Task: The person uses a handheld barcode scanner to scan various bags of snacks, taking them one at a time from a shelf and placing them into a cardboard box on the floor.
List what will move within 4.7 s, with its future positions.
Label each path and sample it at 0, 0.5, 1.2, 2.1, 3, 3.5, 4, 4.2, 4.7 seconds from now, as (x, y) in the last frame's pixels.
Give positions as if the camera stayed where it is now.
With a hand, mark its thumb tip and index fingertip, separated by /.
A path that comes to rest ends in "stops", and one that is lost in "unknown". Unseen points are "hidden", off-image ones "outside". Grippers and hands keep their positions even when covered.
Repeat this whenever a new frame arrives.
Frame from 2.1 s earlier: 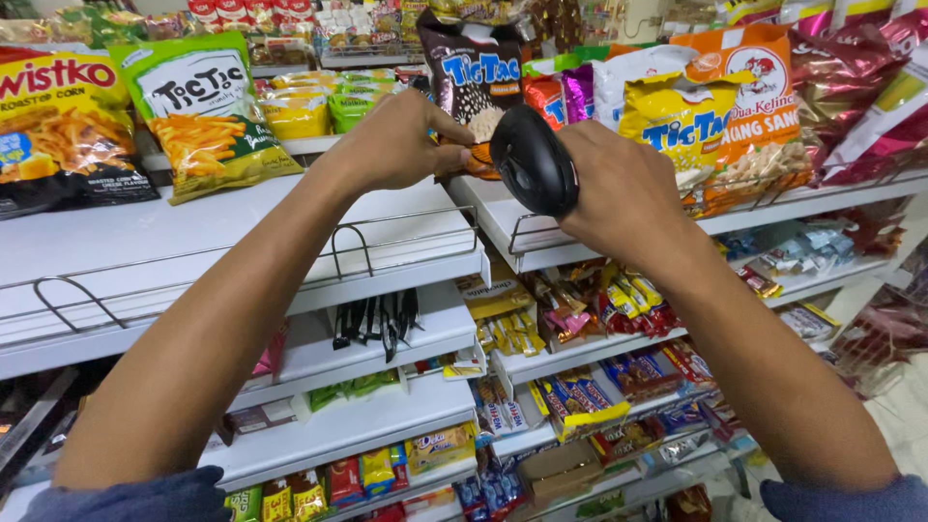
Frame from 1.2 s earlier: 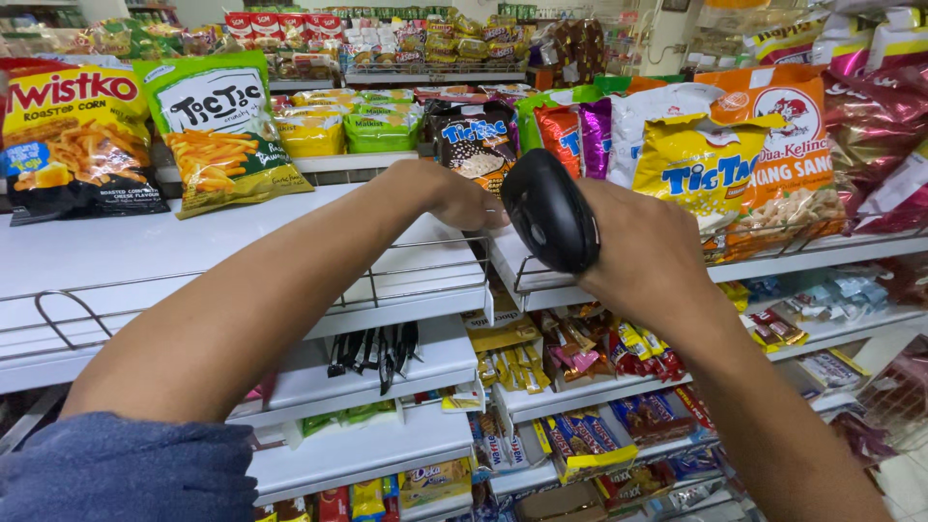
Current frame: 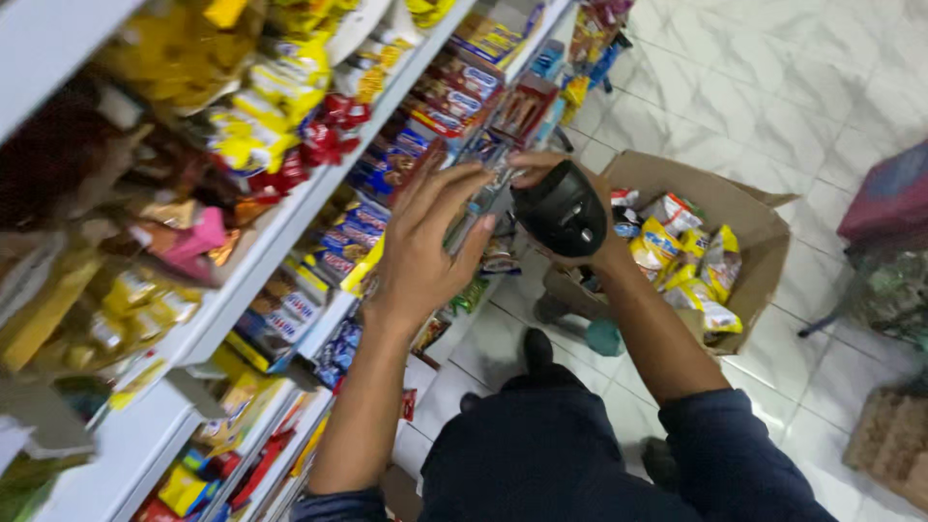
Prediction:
black handheld barcode scanner: (560, 209) (583, 232) (600, 251) (590, 252) (578, 249) (566, 233) (546, 255) (564, 234) (515, 281)
black TicTac snack bag: (625, 222) (625, 222) (625, 222) (613, 217) (538, 230) (496, 290) (498, 308) (497, 301) (493, 309)
checkered cloth: hidden (534, 229) (559, 257) (561, 247) (509, 285) (529, 251) (522, 264) (533, 261) (501, 247)
left hand: (489, 222)/(483, 179) (565, 302)/(559, 265) (532, 272)/(544, 245) (533, 276)/(551, 252) (492, 262)/(478, 263) (490, 300)/(478, 279) (483, 308)/(463, 285) (474, 303)/(459, 287) (496, 293)/(496, 300)
right hand: (531, 228)/(529, 187) (569, 250)/(556, 243) (583, 263)/(581, 260) (577, 258)/(600, 246) (579, 278)/(563, 235) (552, 262)/(541, 251) (533, 286)/(525, 271) (547, 271)/(546, 250) (518, 306)/(516, 283)

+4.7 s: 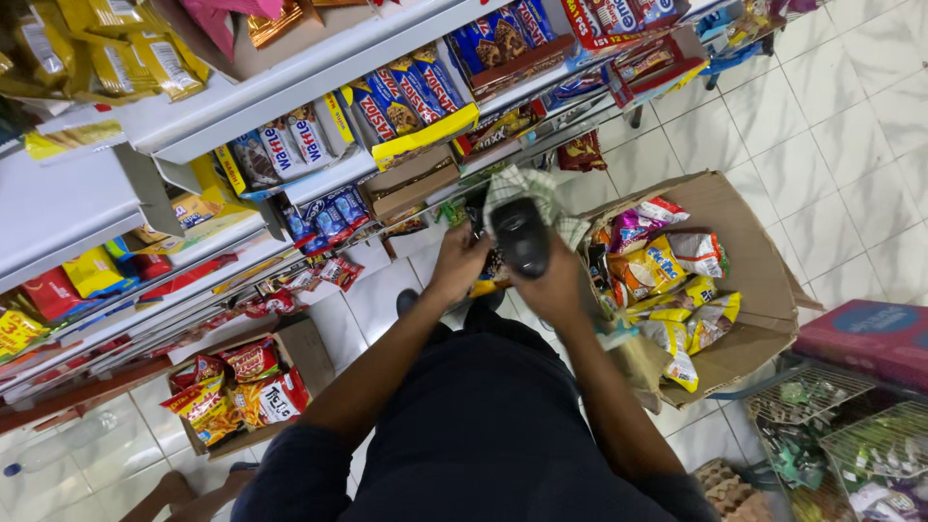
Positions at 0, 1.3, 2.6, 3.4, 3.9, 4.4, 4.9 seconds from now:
black handheld barcode scanner: (521, 236) (588, 231) (571, 232) (559, 224) (552, 216) (536, 245) (548, 231)
black TicTac snack bag: (484, 249) (466, 250) (508, 234) (501, 210) (493, 209) (487, 185) (496, 186)
checkered cloth: (531, 196) (519, 228) (611, 224) (623, 217) stops
left hand: (491, 235)/(486, 241) (459, 216)/(475, 223) (478, 213)/(504, 221) (496, 236)/(498, 216) (486, 245)/(485, 214) (487, 213)/(485, 192) (497, 222)/(488, 193)
right hand: (508, 261)/(520, 239) (555, 244)/(571, 228) (533, 245)/(544, 242) (529, 243)/(545, 234) (517, 242)/(527, 233) (511, 265)/(518, 257) (524, 253)/(531, 256)

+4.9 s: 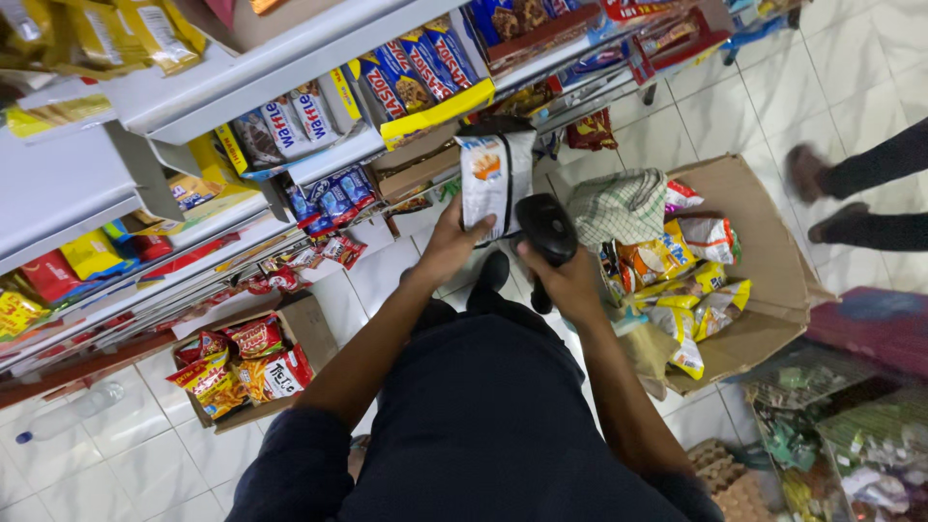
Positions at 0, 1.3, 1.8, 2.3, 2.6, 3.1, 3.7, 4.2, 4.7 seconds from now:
black handheld barcode scanner: (547, 229) (564, 224) (364, 316) hidden hidden hidden hidden (454, 153) (582, 293)
black TicTac snack bag: (494, 180) (479, 177) outside hidden hidden hidden hidden hidden hidden
left hand: (495, 217)/(486, 186) (428, 228)/(417, 170) (117, 246)/(89, 236) unknown
right hand: (521, 251)/(528, 254) (500, 225)/(532, 207) (293, 283)/(346, 255) unknown

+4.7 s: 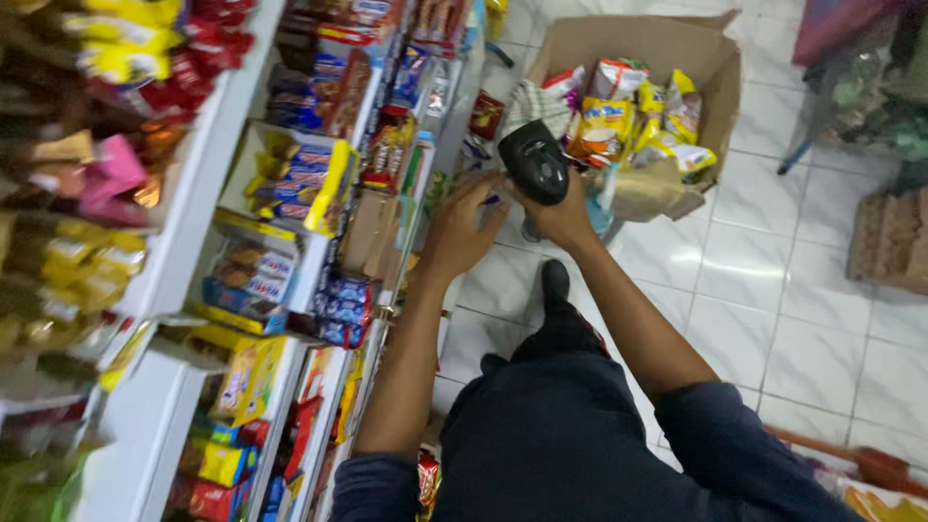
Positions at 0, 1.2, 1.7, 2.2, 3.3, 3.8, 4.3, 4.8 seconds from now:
black handheld barcode scanner: (534, 161) (586, 205) (588, 138) (560, 156) (582, 175) (565, 138) (608, 127) (564, 162)
checkered cloth: (535, 107) (535, 107) (535, 107) (535, 107) (507, 161) (505, 169) (496, 160) (514, 147)
orange-red TicTac snack bag: (619, 78) (619, 78) (619, 78) (619, 78) (619, 78) (591, 77) (548, 57) (472, 139)
yellow and white snack bag: (677, 155) (637, 200) (573, 115) (518, 188) (557, 182) (557, 182) (557, 182) hidden
left hand: (506, 209)/(503, 175) (538, 253)/(538, 230) (544, 232)/(537, 200) (509, 208)/(507, 200) (520, 215)/(503, 176) (524, 221)/(502, 180) (492, 192)/(512, 199) (491, 229)/(465, 202)
right hand: (509, 190)/(516, 178) (598, 225)/(604, 207) (598, 158)/(588, 126) (563, 179)/(555, 143) (582, 198)/(585, 180) (558, 159)/(564, 135) (592, 156)/(580, 136) (568, 193)/(540, 181)

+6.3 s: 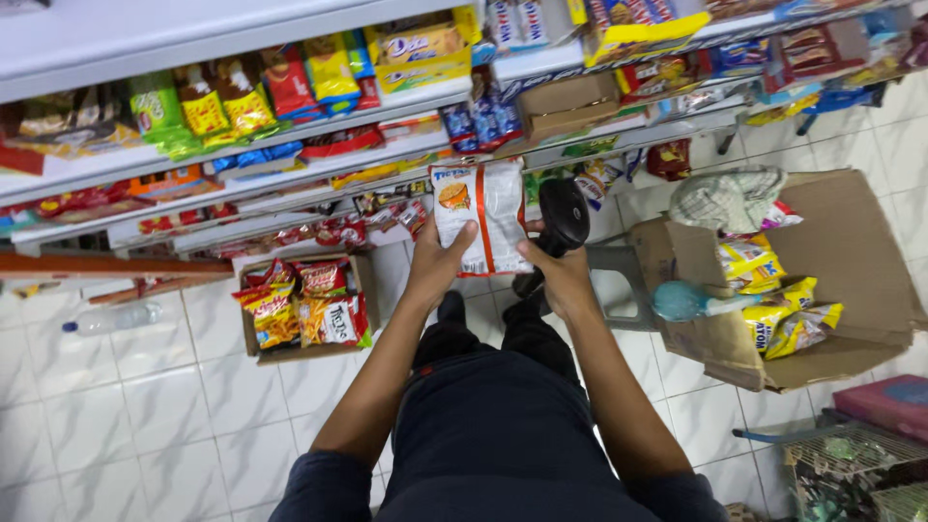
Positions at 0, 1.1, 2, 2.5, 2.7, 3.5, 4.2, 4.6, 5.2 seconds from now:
black handheld barcode scanner: (563, 215) (494, 278) (539, 246) (555, 241) (561, 237) (604, 191) outside hidden hidden
orange-red TicTac snack bag: (480, 216) (441, 201) (460, 211) (465, 219) (457, 210) (530, 200) outside hidden hidden
left hand: (472, 224)/(465, 205) (456, 237)/(411, 190) (480, 240)/(439, 209) (464, 225)/(439, 206) (465, 222)/(438, 204) (484, 221)/(492, 186) outside unknown
right hand: (521, 248)/(535, 226) (481, 307)/(488, 297) (501, 268)/(513, 254) (514, 252)/(528, 246) (522, 246)/(536, 230) (563, 213)/(561, 176) outside unknown

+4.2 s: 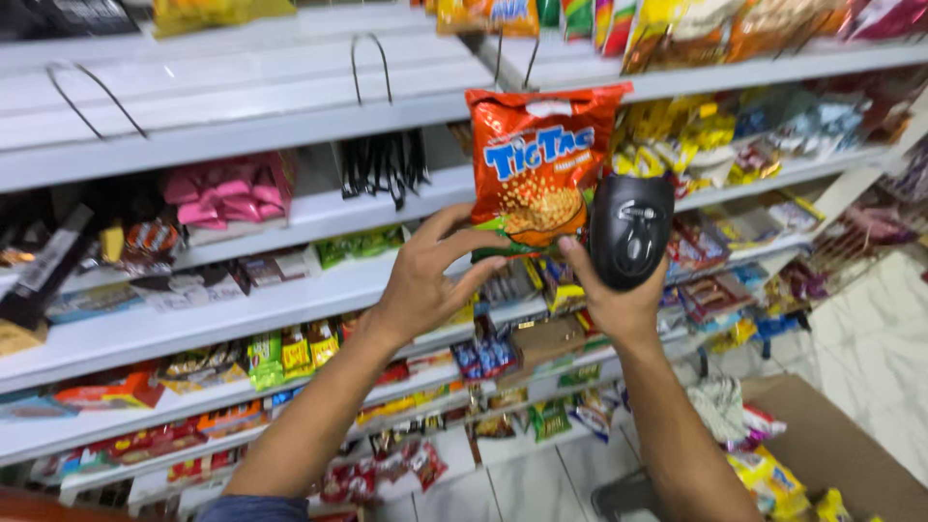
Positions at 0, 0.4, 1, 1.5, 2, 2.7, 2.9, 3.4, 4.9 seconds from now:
black handheld barcode scanner: (631, 229) (623, 69) (583, 80) (574, 87) (695, 166) (737, 410) (699, 463) (654, 488) (686, 444)
checkered cloth: (718, 407) (718, 407) (718, 407) (718, 407) (718, 407) (718, 407) (718, 407) (718, 407) (660, 384)
orange-red TicTac snack bag: (541, 167) outside outside outside outside hidden hidden hidden hidden
left hand: (496, 265)/(491, 236) (504, 2)/outside outside/(475, 0) outside/(505, 8) (581, 35)/outside (691, 394)/(698, 378) (643, 450)/(650, 437) (601, 484)/(620, 458) (610, 461)/(621, 425)
right hand: (566, 242)/(597, 217) (579, 88)/(632, 33) (563, 97)/(614, 11) (549, 105)/(606, 17) (645, 158)/(672, 116) (705, 402)/(716, 391) (676, 467)/(686, 473) (646, 507)/(655, 506) (672, 438)/(667, 441)

